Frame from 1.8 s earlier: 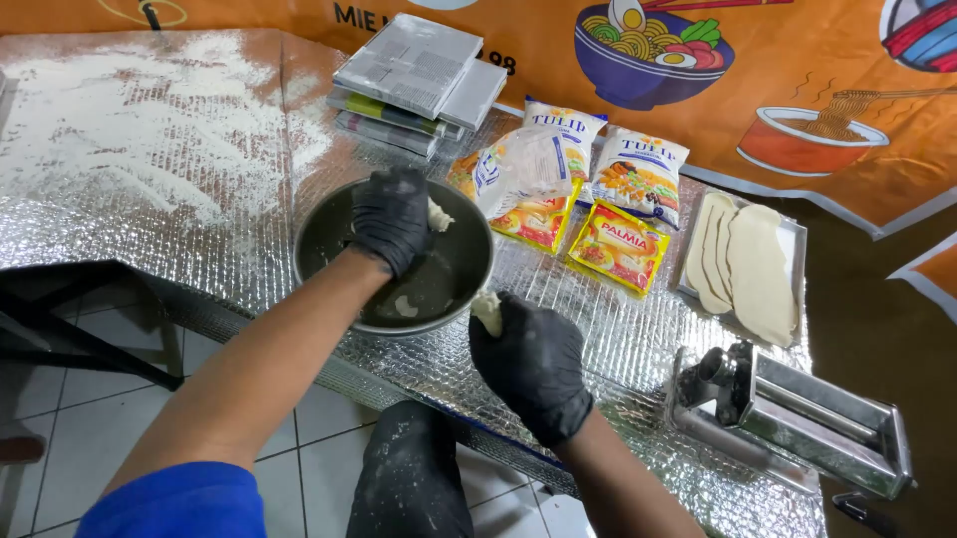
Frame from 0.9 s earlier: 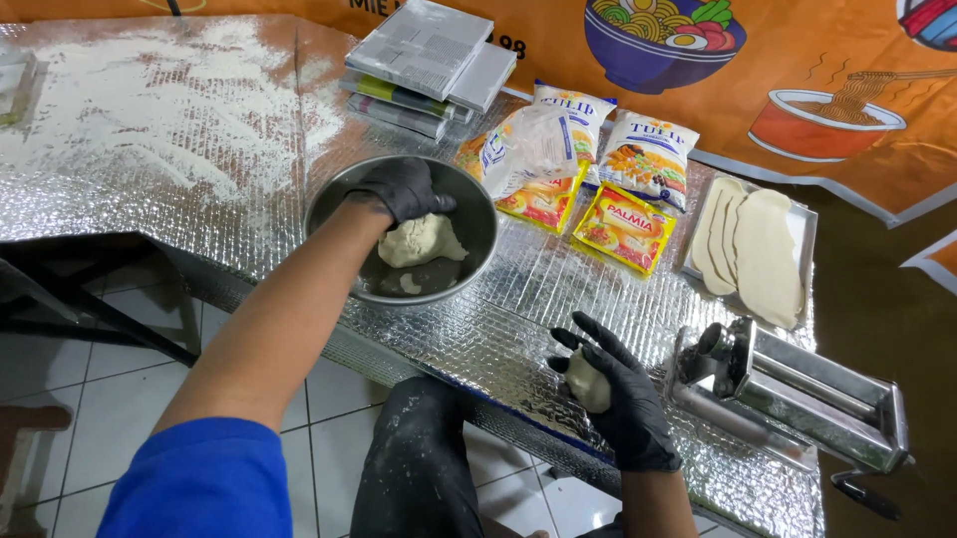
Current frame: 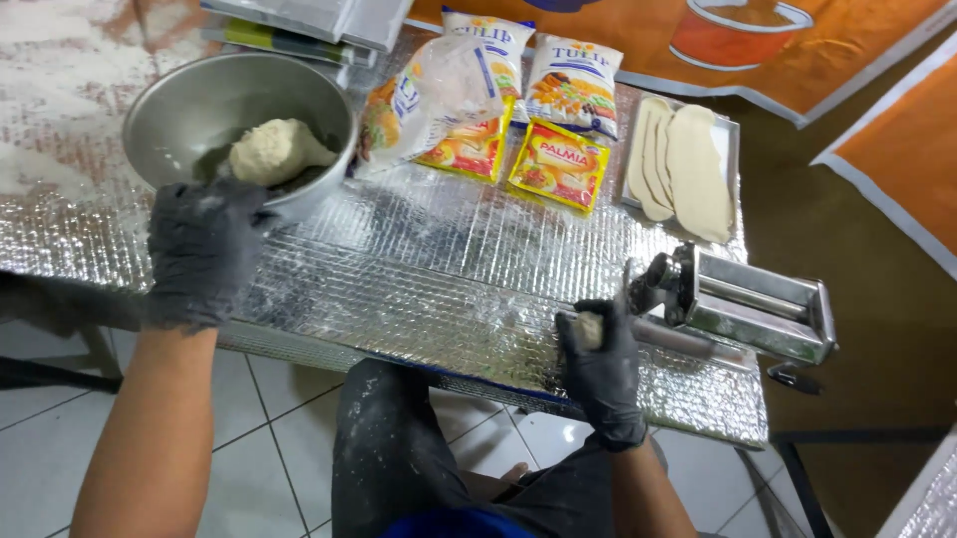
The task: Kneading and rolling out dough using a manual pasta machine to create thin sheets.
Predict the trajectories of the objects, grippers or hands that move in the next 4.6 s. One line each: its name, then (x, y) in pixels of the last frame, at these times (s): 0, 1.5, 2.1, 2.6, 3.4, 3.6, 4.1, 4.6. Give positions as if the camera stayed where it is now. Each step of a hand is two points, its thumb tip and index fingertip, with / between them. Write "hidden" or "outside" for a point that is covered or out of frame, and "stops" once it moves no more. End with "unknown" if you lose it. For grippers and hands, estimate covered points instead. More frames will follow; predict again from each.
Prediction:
small dough piece: (589, 329) hidden hidden hidden hidden hidden (565, 340) hidden
left hand: (288, 201)/(259, 196) (415, 265)/(398, 233) (414, 261)/(405, 229) (406, 265)/(394, 232) (395, 261)/(405, 228) (390, 266)/(392, 237) (387, 287)/(399, 238) (401, 263)/(401, 236)
right hand: (559, 317)/(578, 313) (504, 322)/(519, 272) (481, 360)/(512, 277) (471, 305)/(502, 240) (443, 271)/(472, 210) (443, 255)/(475, 195) (547, 401)/(578, 317) (486, 243)/(506, 187)

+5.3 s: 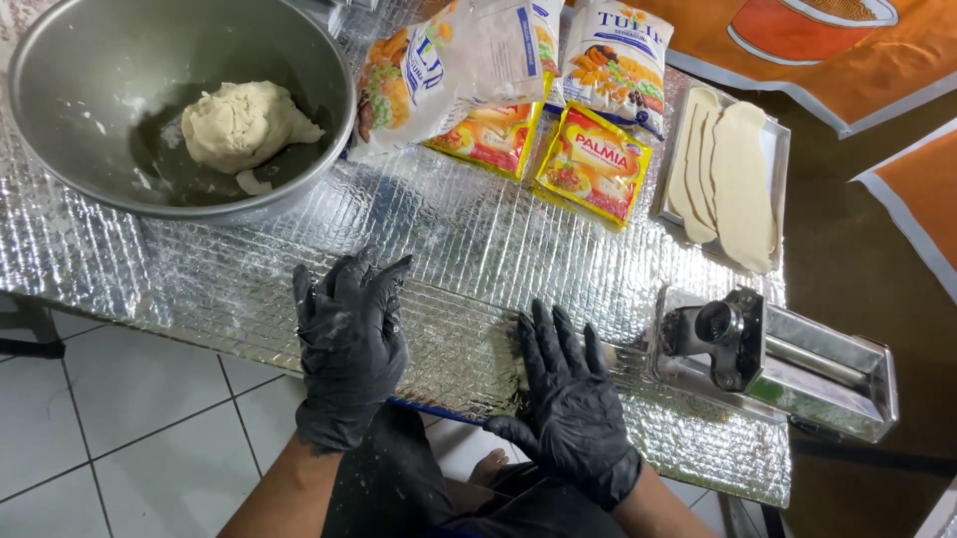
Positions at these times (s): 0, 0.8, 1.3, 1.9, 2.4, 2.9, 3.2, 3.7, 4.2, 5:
small dough piece: hidden (571, 392) (569, 346) (568, 330) (573, 298) (566, 309) (576, 303) (550, 330) (550, 330) (554, 322)
open crumpled flour bag: (449, 67) (449, 67) (449, 67) (449, 67) (449, 67) (449, 67) (449, 67) (449, 67) (421, 83) (448, 99)
left hand: (376, 330)/(410, 260) (390, 297)/(401, 263) (531, 343)/(535, 297) (560, 320)/(570, 320) (572, 295)/(582, 326) (576, 313)/(567, 327) (593, 330)/(585, 321) (516, 256)/(489, 208) (428, 205)/(380, 141) (561, 344)/(526, 282)
right hand: (482, 424)/(522, 316) (527, 461)/(584, 357) (706, 365)/(658, 273) (596, 319)/(589, 298) (574, 272)/(566, 279) (578, 265)/(573, 259) (560, 294)/(554, 273) (597, 200)/(607, 175) (431, 119)/(422, 99) (547, 153)/(540, 129)

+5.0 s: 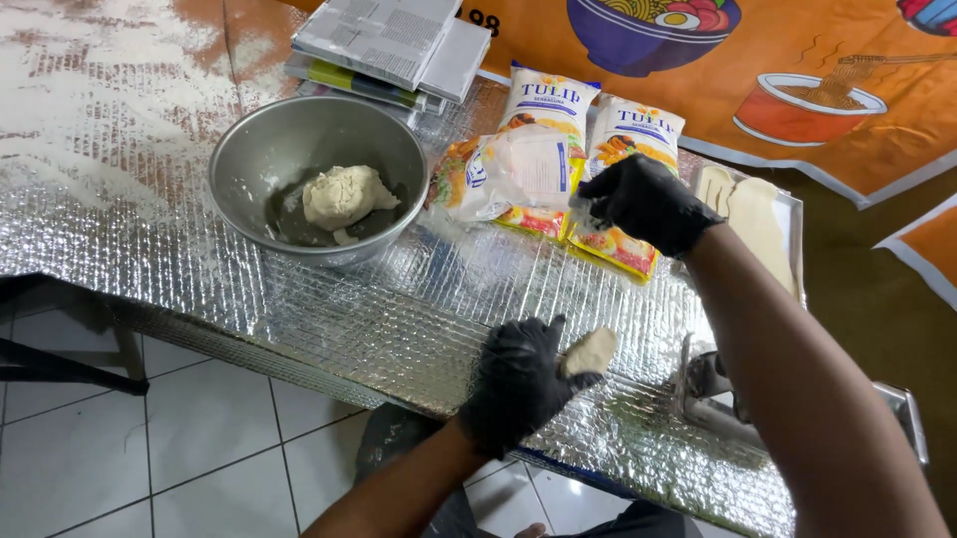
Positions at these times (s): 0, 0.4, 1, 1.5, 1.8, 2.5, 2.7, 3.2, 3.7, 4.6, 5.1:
small dough piece: (588, 354) (569, 382) (518, 378) (595, 332) (615, 354) (575, 387) (579, 391) (591, 398) (590, 389) (588, 372) (607, 380)
left hand: (595, 379)/(562, 323) (564, 404)/(550, 358) (518, 398)/(502, 351) (594, 366)/(584, 319) (608, 400)/(603, 356) (503, 347)/(494, 313) (503, 343)/(494, 311) (484, 338)/(483, 304) (489, 333)/(493, 302) (480, 341)/(488, 310) (580, 420)/(578, 369)
right hand: (579, 215)/(573, 197) (574, 233)/(553, 219) (565, 349)/(560, 308) (576, 309)/(604, 281) (601, 332)/(626, 307) (563, 422)/(583, 359) (557, 326)/(597, 280) (544, 464)/(594, 384) (579, 303)/(605, 252) (589, 393)/(590, 342) (602, 351)/(615, 327)

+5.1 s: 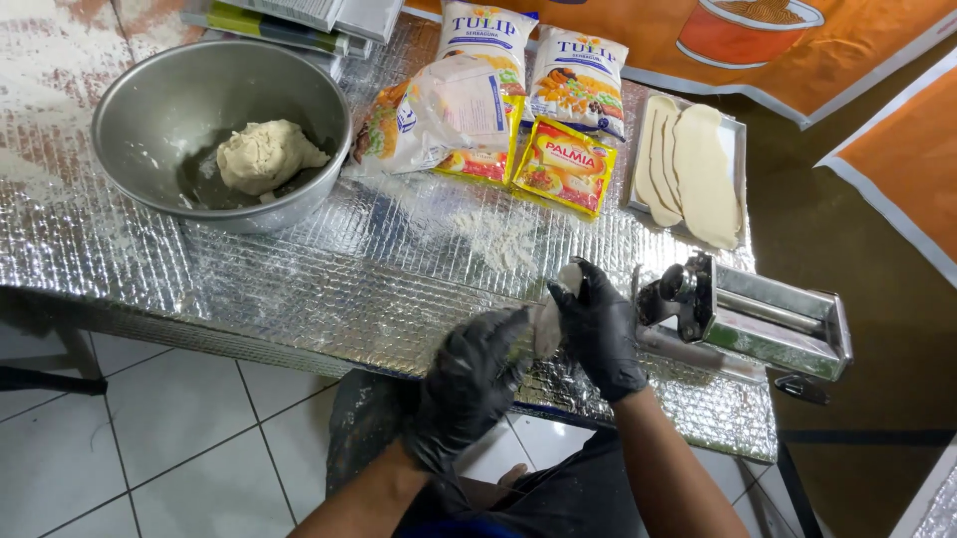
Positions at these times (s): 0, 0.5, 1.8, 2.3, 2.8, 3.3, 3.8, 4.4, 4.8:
small dough piece: (552, 314) (550, 295) (550, 295) (550, 298) (545, 295) (551, 294) (553, 291) (551, 285) (550, 284)
left hand: (528, 355)/(523, 307) (569, 377)/(566, 328) (566, 368)/(559, 320) (571, 378)/(556, 328) (570, 361)/(560, 326) (565, 352)/(550, 315) (546, 340)/(546, 318) (550, 308)/(534, 302) (556, 301)/(535, 305)
right hand: (553, 289)/(564, 264) (569, 326)/(557, 273) (565, 307)/(574, 279) (552, 293)/(566, 278) (521, 295)/(557, 275) (534, 319)/(553, 273) (552, 338)/(557, 299) (541, 322)/(562, 305) (564, 321)/(569, 280)

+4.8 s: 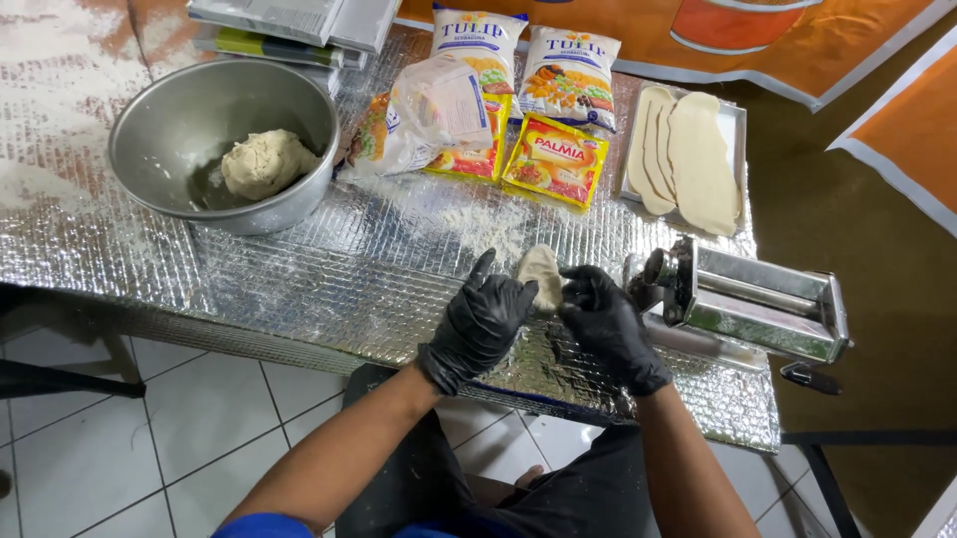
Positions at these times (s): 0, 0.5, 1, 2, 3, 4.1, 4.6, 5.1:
small dough piece: (538, 278) (538, 327) (544, 315) (542, 318) (544, 321) (533, 317) (540, 319) (545, 324)
left hand: (543, 294)/(522, 299) (542, 278)/(529, 267) (540, 361)/(543, 315) (541, 355)/(529, 310) (523, 350)/(511, 332) (536, 385)/(525, 349) (557, 390)/(530, 330) (562, 392)/(542, 329)
right hand: (554, 315)/(558, 274) (542, 302)/(554, 280) (555, 297)/(569, 294) (534, 292)/(563, 285) (535, 297)/(547, 284) (523, 328)/(555, 307) (535, 308)/(557, 298) (559, 258)/(556, 265)

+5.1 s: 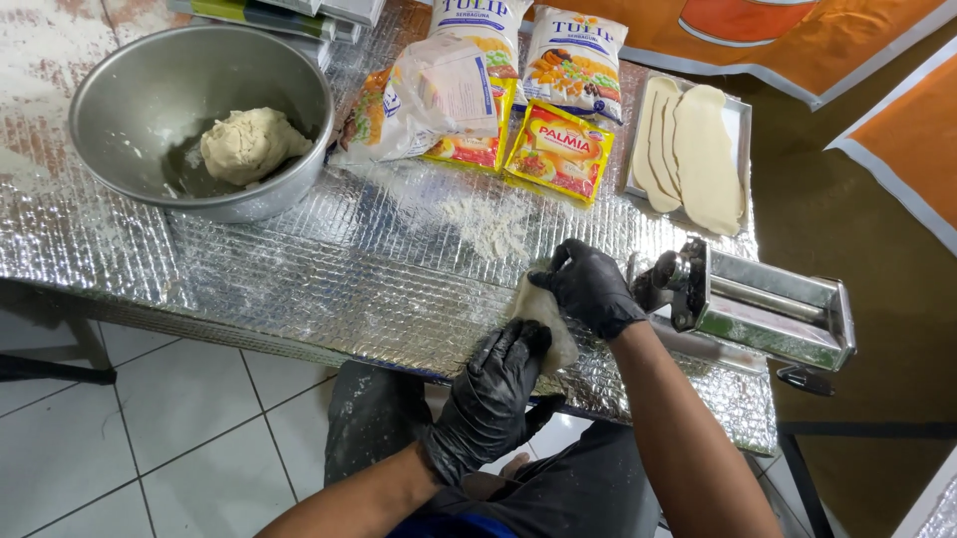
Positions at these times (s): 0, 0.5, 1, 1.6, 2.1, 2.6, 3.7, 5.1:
small dough piece: (546, 321) (543, 335) (550, 334) (545, 331) (547, 328) (545, 328) (528, 344) (528, 344)
left hand: (566, 394)/(546, 328) (558, 395)/(542, 326) (565, 393)/(536, 317) (558, 396)/(541, 339) (572, 402)/(529, 306) (561, 407)/(532, 309) (606, 311)/(637, 259) (652, 286)/(657, 262)
right hand: (559, 251)/(556, 258) (536, 318)/(533, 303) (549, 315)/(550, 298) (532, 304)/(551, 297) (547, 316)/(549, 295) (560, 320)/(545, 300) (615, 401)/(614, 358) (682, 375)/(685, 351)

